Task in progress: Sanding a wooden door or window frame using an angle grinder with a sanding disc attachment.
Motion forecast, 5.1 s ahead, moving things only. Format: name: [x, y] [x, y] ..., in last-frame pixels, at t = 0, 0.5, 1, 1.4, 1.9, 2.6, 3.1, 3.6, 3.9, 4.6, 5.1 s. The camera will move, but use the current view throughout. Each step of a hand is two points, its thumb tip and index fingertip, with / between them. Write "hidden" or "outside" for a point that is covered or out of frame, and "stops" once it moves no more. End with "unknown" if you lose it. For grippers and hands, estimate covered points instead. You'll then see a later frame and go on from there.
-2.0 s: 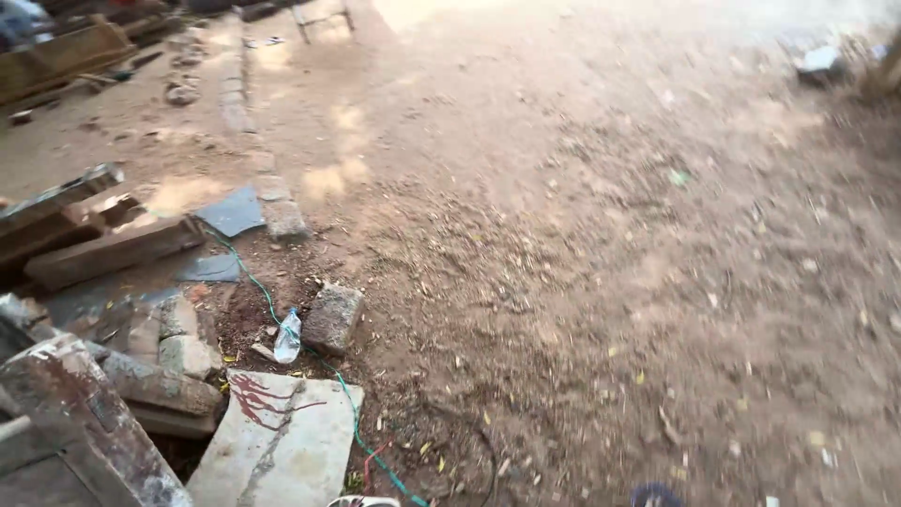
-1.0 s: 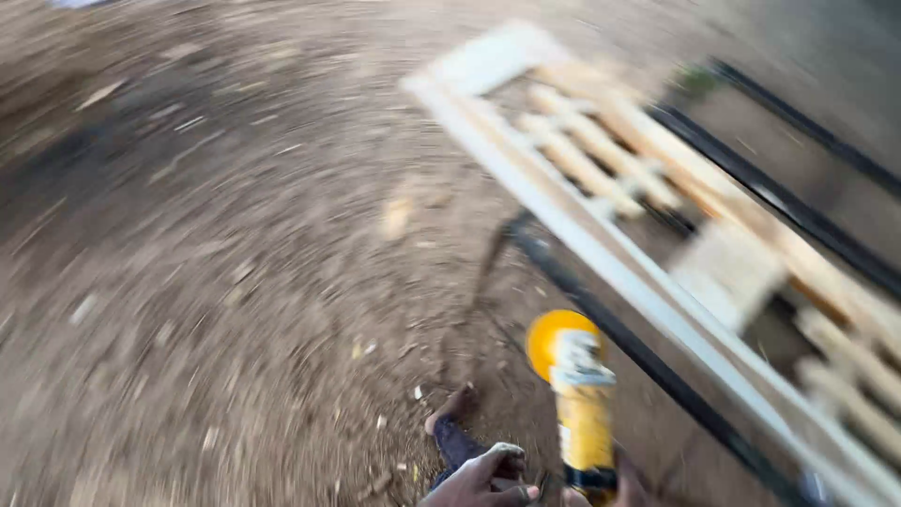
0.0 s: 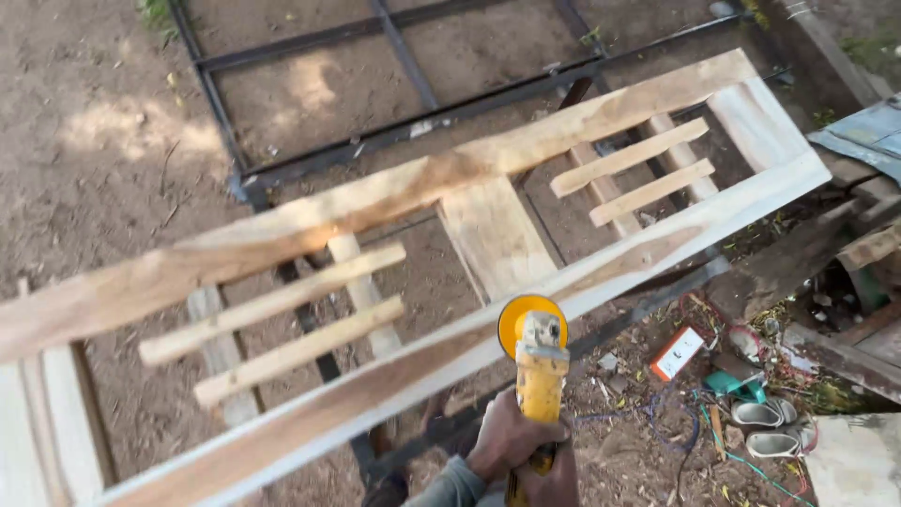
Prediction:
yellow angle grinder with sanding disc: [539, 376] [522, 274] [499, 258] [501, 252] [506, 270] [507, 285] [485, 276] [485, 275] [480, 277] [472, 303] [339, 330]
left hand: [561, 433]/[545, 414] [552, 305]/[537, 301] [530, 277]/[519, 274] [530, 268]/[522, 269] [529, 283]/[520, 285] [525, 301]/[512, 295] [509, 292]/[495, 287] [510, 293]/[502, 292] [500, 296]/[494, 297] [491, 334]/[474, 342] [355, 361]/[350, 353]
right hand: [506, 439]/[531, 405] [511, 338]/[529, 304] [498, 319]/[514, 298] [496, 307]/[513, 289] [505, 330]/[518, 317] [501, 359]/[519, 332] [489, 342]/[495, 317] [491, 341]/[501, 318] [487, 342]/[497, 318] [472, 368]/[487, 350] [334, 401]/[360, 369]

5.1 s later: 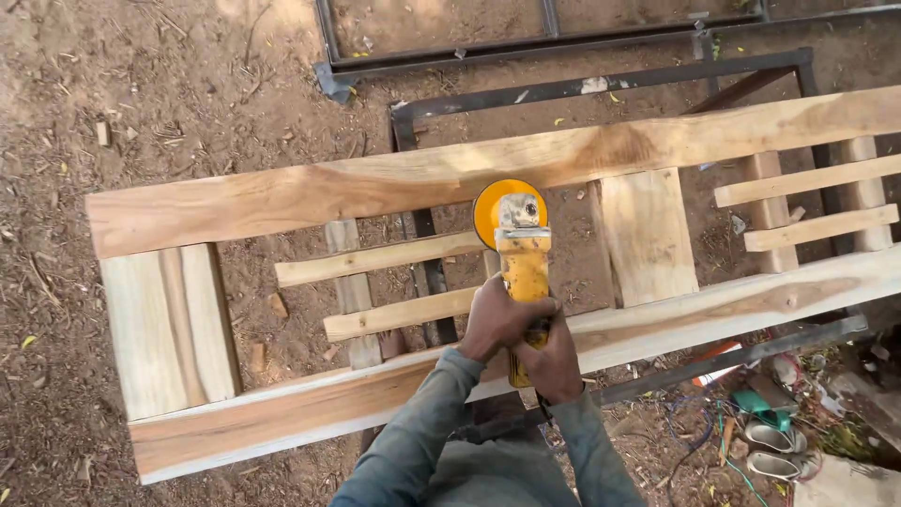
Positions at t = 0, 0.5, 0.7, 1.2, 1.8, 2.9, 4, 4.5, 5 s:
yellow angle grinder with sanding disc: [524, 265] [514, 249] [508, 246] [521, 249] [419, 248] [384, 265] [380, 290] [381, 296] [411, 313]
left hand: [555, 305]/[533, 291] [537, 286]/[521, 287] [534, 285]/[517, 284] [541, 283]/[520, 281] [451, 278]/[444, 272] [412, 287]/[407, 283] [408, 324]/[406, 321] [406, 326]/[408, 322] [434, 355]/[429, 342]
right hand: [510, 335]/[530, 306] [500, 314]/[517, 292] [498, 313]/[513, 292] [511, 309]/[524, 287] [428, 312]/[445, 281] [400, 329]/[412, 296] [387, 362]/[404, 324] [389, 364]/[406, 326] [412, 385]/[434, 347]

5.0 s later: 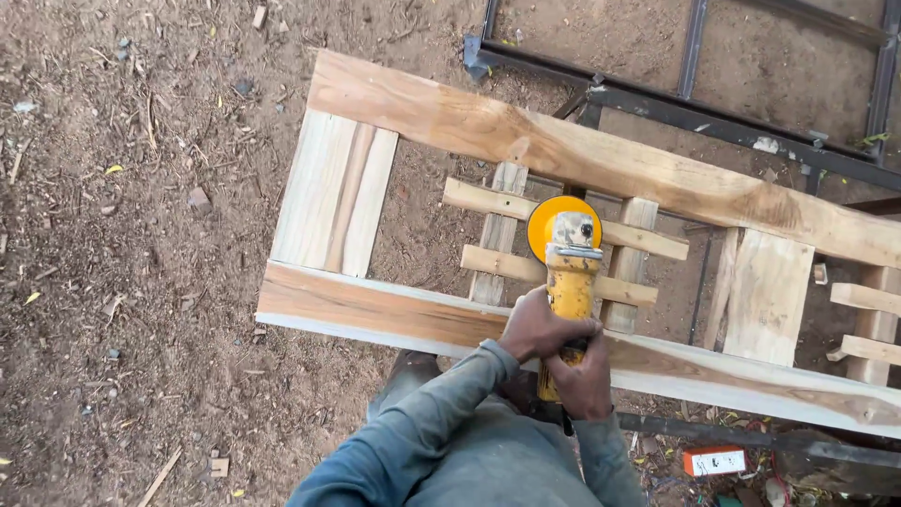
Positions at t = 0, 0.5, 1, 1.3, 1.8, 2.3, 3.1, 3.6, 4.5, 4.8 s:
yellow angle grinder with sanding disc: [570, 284] [515, 337] [543, 347] [624, 370] [610, 339] [649, 303] [645, 309] [705, 393] [830, 435] [817, 390]
left hand: [596, 329]/[578, 318] [554, 381]/[542, 362] [582, 396]/[568, 379] [653, 413]/[627, 388] [647, 390]/[618, 365] [686, 349]/[662, 332] [671, 349]/[658, 343] [721, 440]/[704, 422] [893, 502]/[861, 463] [870, 449]/[838, 424]
right hand: [545, 350]/[570, 324] [505, 409]/[529, 361] [523, 421]/[555, 389] [583, 432]/[610, 409] [576, 405]/[594, 382] [617, 360]/[634, 341] [635, 376]/[646, 348] [707, 472]/[720, 419] [755, 473]/[764, 451] [784, 447]/[788, 417]

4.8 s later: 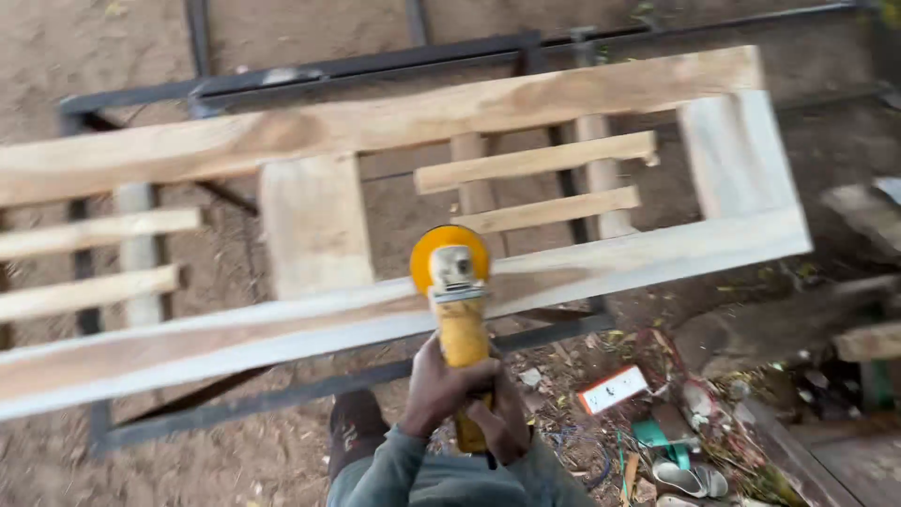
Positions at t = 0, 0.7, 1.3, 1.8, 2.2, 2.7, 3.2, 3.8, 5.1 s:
yellow angle grinder with sanding disc: [460, 323] [478, 287] [463, 245] [458, 222] [446, 177] [447, 192] [528, 226] [584, 251] [581, 206]
left hand: [501, 369]/[489, 351] [488, 315]/[479, 313] [488, 276]/[476, 272] [481, 253]/[475, 256] [468, 200]/[464, 209] [469, 212]/[465, 219] [552, 265]/[542, 264] [606, 286]/[590, 285] [605, 238]/[592, 241]
right hand: [471, 403]/[473, 364] [485, 351]/[481, 336] [473, 303]/[471, 288] [472, 276]/[470, 265] [460, 222]/[454, 217] [457, 242]/[451, 240] [521, 292]/[526, 269] [573, 310]/[572, 292] [582, 257]/[584, 243]

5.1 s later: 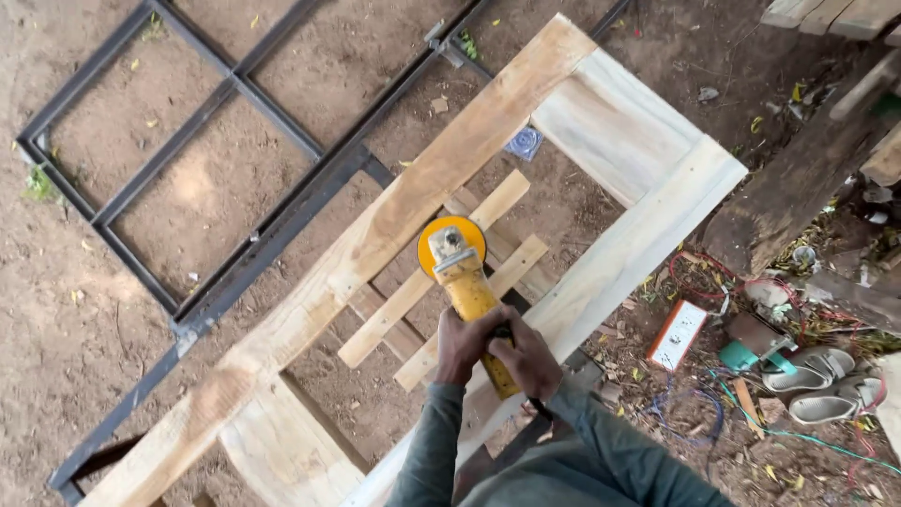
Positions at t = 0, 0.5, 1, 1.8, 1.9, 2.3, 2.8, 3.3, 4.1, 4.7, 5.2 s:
yellow angle grinder with sanding disc: [466, 289] [433, 265] [422, 263] [463, 287] [484, 300] [538, 338] [451, 419] [495, 374] [543, 304] [549, 307] [463, 411]
left hand: [501, 312]/[498, 312] [466, 287]/[465, 287] [449, 289]/[448, 290] [495, 311]/[494, 311] [514, 324]/[511, 321] [563, 379]/[548, 375] [495, 444]/[488, 436] [538, 390]/[531, 385] [594, 329]/[573, 327] [593, 336]/[573, 337] [506, 433]/[498, 427]
right hand: [494, 341]/[492, 317] [463, 313]/[458, 290] [449, 314]/[442, 296] [493, 336]/[489, 325] [511, 349]/[504, 332] [566, 389]/[557, 381] [504, 466]/[492, 443] [544, 426]/[529, 389] [587, 357]/[574, 341] [592, 360]/[576, 345] [515, 453]/[502, 432]

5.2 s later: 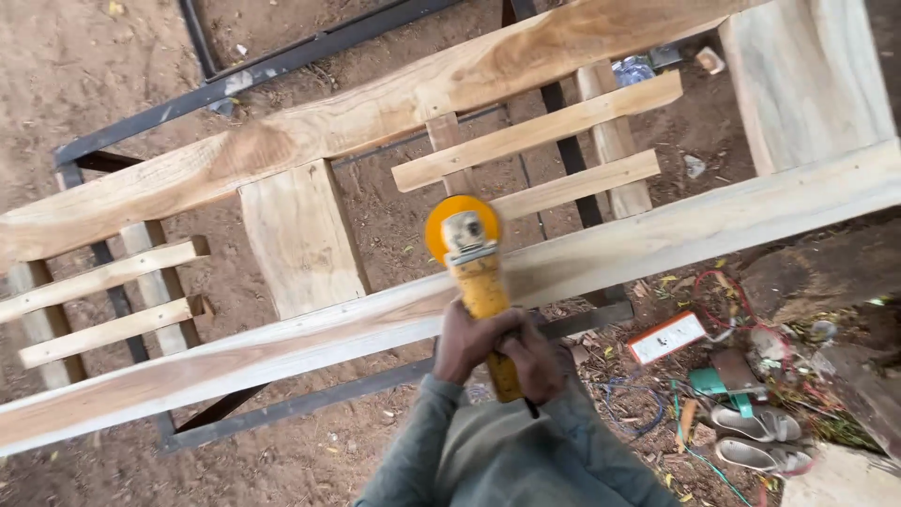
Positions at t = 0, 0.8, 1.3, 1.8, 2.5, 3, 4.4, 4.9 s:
yellow angle grinder with sanding disc: [479, 280] [488, 290] [450, 305] [578, 272] [572, 270] [472, 314] [521, 284] [452, 312]
left hand: [517, 313]/[507, 308] [520, 324]/[496, 312] [490, 326]/[487, 319] [616, 305]/[600, 295] [599, 306]/[579, 294] [505, 340]/[493, 330] [550, 318]/[531, 304] [490, 335]/[481, 328]
right hand: [504, 338]/[499, 317] [528, 348]/[520, 328] [492, 353]/[484, 329] [614, 334]/[605, 321] [614, 331]/[603, 321] [511, 364]/[503, 340] [553, 344]/[544, 328] [490, 363]/[485, 339]

